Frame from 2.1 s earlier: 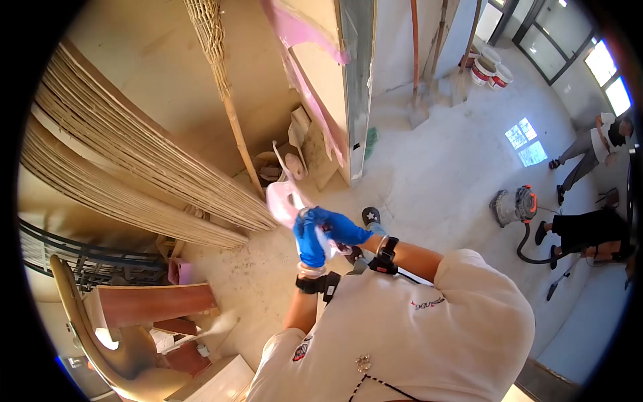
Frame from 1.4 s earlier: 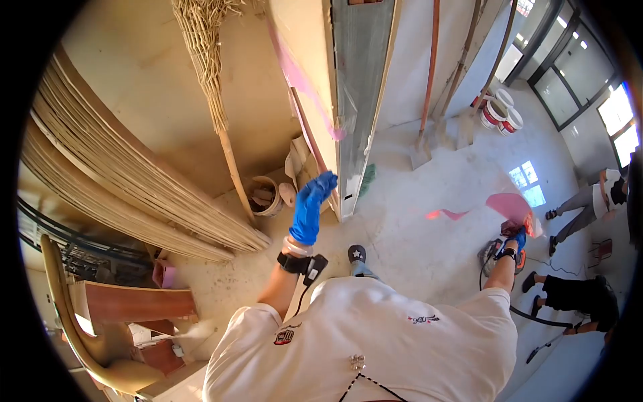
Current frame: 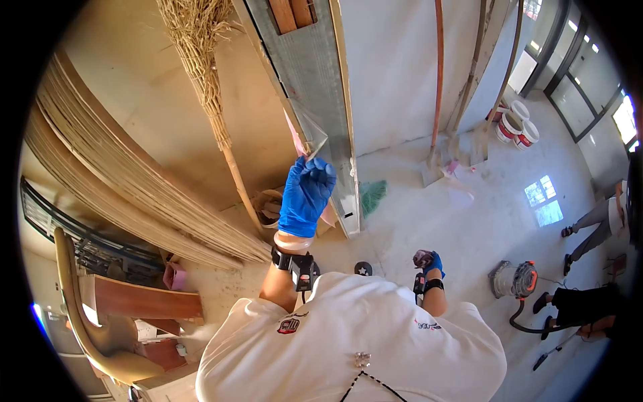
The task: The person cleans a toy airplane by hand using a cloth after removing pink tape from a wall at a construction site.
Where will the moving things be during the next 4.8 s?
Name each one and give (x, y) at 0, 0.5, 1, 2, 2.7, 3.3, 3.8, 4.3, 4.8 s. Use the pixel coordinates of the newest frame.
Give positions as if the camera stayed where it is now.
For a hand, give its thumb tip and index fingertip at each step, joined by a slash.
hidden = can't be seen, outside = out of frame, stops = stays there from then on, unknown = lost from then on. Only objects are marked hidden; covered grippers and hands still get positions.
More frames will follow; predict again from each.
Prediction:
large pink plastic film with tape edge: (296, 136) (294, 122) (292, 112) (292, 109) (290, 111) (289, 112) (293, 120) (289, 122) (279, 113)
pink striped cloth: (422, 259) (421, 261) (409, 274) (407, 290) (395, 286) (393, 281) (368, 210) (334, 189) hidden
small clear tape scrap: (314, 141) (316, 135) (312, 138) (316, 137) (314, 132) (308, 133) (311, 136) (310, 135) (249, 171)
left hand: (293, 157)/(309, 153) (303, 151)/(317, 152) (294, 152)/(298, 161) (291, 127)/(328, 130) (301, 138)/(302, 142) (288, 140)/(280, 143) (295, 153)/(298, 159) (293, 160)/(294, 164) (267, 171)/(270, 169)
right hand: (433, 249)/(425, 244) (430, 249)/(424, 247) (421, 264)/(415, 260) (421, 279)/(414, 279) (406, 273)/(397, 272) (405, 266)/(398, 267) (356, 158)/(360, 181) (307, 136)/(321, 141) (251, 191)/(255, 185)

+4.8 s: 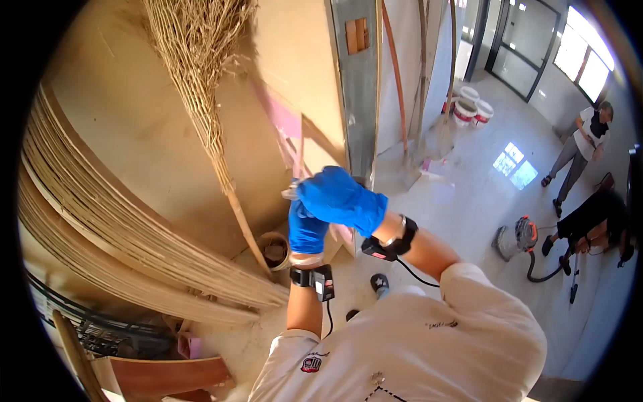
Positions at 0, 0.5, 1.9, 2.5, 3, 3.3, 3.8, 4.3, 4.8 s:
large pink plastic film with tape edge: (291, 141) (281, 138) (294, 162) stops
pink striped cloth: hidden hidden (409, 247) (483, 235) (472, 222) (476, 229) (467, 276) (498, 238) (516, 186)
small clear tape scrap: (292, 190) (282, 206) hidden hidden (479, 197) (475, 194) (457, 242) (496, 209) hidden
left hand: (302, 190)/(307, 187) (291, 207)/(296, 202) (254, 304)/(245, 297) (291, 298)/(295, 287) (288, 307)/(294, 298) (314, 291)/(320, 282) (460, 256)/(459, 232) (494, 207)/(493, 194) (466, 198)/(446, 159)
right hand: (308, 203)/(310, 196) (287, 215)/(288, 207) (411, 211)/(407, 222) (495, 207)/(486, 216) (481, 198)/(477, 198) (482, 196)/(478, 198) (454, 256)/(446, 245) (496, 216)/(498, 202) (513, 160)/(525, 137)

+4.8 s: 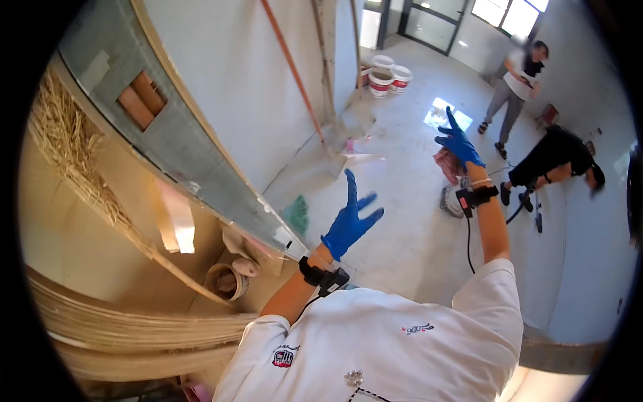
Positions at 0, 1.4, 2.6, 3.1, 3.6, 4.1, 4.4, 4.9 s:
large pink plastic film with tape edge: (177, 216) (205, 216) (204, 212) (194, 213) (191, 213) (191, 217) (183, 224) (158, 272)
pink striped cloth: (447, 164) (413, 335) hidden (398, 339) (402, 343) (406, 347) (395, 344) (344, 300)
left hand: (381, 208)/(345, 168) (260, 265)/(262, 266) (233, 258)/(233, 255) (240, 263)/(240, 264) (234, 265)/(234, 265) (207, 267)/(207, 267) (199, 288)/(198, 291) (184, 341)/(182, 336)
right hand: (437, 136)/(448, 105) (412, 315)/(413, 318) (405, 341)/(407, 343) (395, 324)/(398, 325) (403, 341)/(402, 343) (401, 335)/(401, 339) (393, 332)/(393, 335) (331, 278)/(334, 279)

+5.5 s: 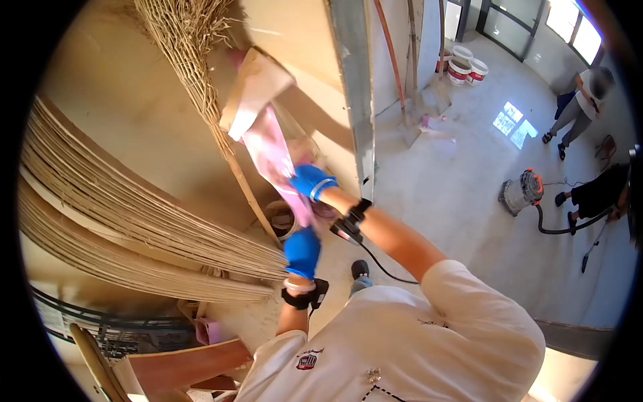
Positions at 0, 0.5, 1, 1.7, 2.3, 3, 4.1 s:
large pink plastic film with tape edge: (266, 131) (412, 212) (560, 143) (473, 177) (473, 177) hidden hidden
pink striped cloth: (320, 206) (470, 250) (552, 185) (388, 216) (358, 164) hidden hidden
left hand: (315, 234)/(311, 232) (414, 272)/(413, 254) (423, 246)/(424, 214) (385, 218)/(367, 193) (377, 196)/(374, 172) unknown
right hand: (288, 176)/(296, 180) (471, 230)/(470, 233) (566, 149)/(569, 144) (388, 191)/(382, 177) (359, 169)/(362, 153) unknown

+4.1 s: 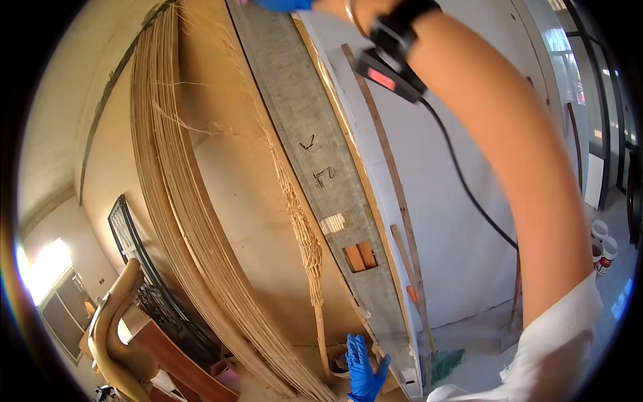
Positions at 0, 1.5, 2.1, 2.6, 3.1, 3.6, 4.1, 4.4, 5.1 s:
pink striped cloth: hidden outside outside outside (144, 401) (149, 388) (147, 384) (140, 380) (146, 355)
white toy airplane: hidden (105, 397) (105, 397) (105, 397) (105, 397) (105, 397) (103, 387) (87, 364) (118, 315)
left hand: (388, 359)/(362, 341) outside outside outside outside/(148, 401) unknown
right hand: (253, 10)/(250, 6) (333, 395)/(330, 399) outside (176, 396)/(175, 396) (148, 399)/(146, 397) (149, 385)/(150, 382) (146, 382)/(146, 380) (140, 379)/(140, 376) (148, 358)/(148, 353)

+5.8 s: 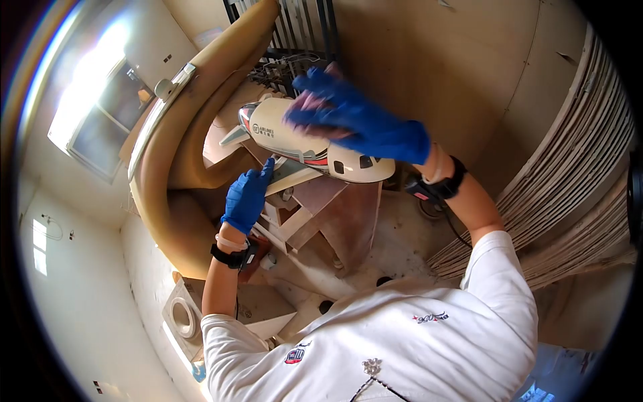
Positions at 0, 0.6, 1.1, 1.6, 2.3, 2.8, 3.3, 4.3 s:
pink striped cloth: (316, 109) (359, 171) (396, 147) (364, 152) (370, 157) (397, 146) (378, 148) (385, 157)
right hand: (326, 130)/(304, 110) (372, 193)/(358, 177) (400, 172)/(398, 160) (355, 168)/(360, 141) (363, 159)/(364, 129) (403, 124)/(393, 124) (373, 153)/(369, 125) (382, 152)/(377, 124)

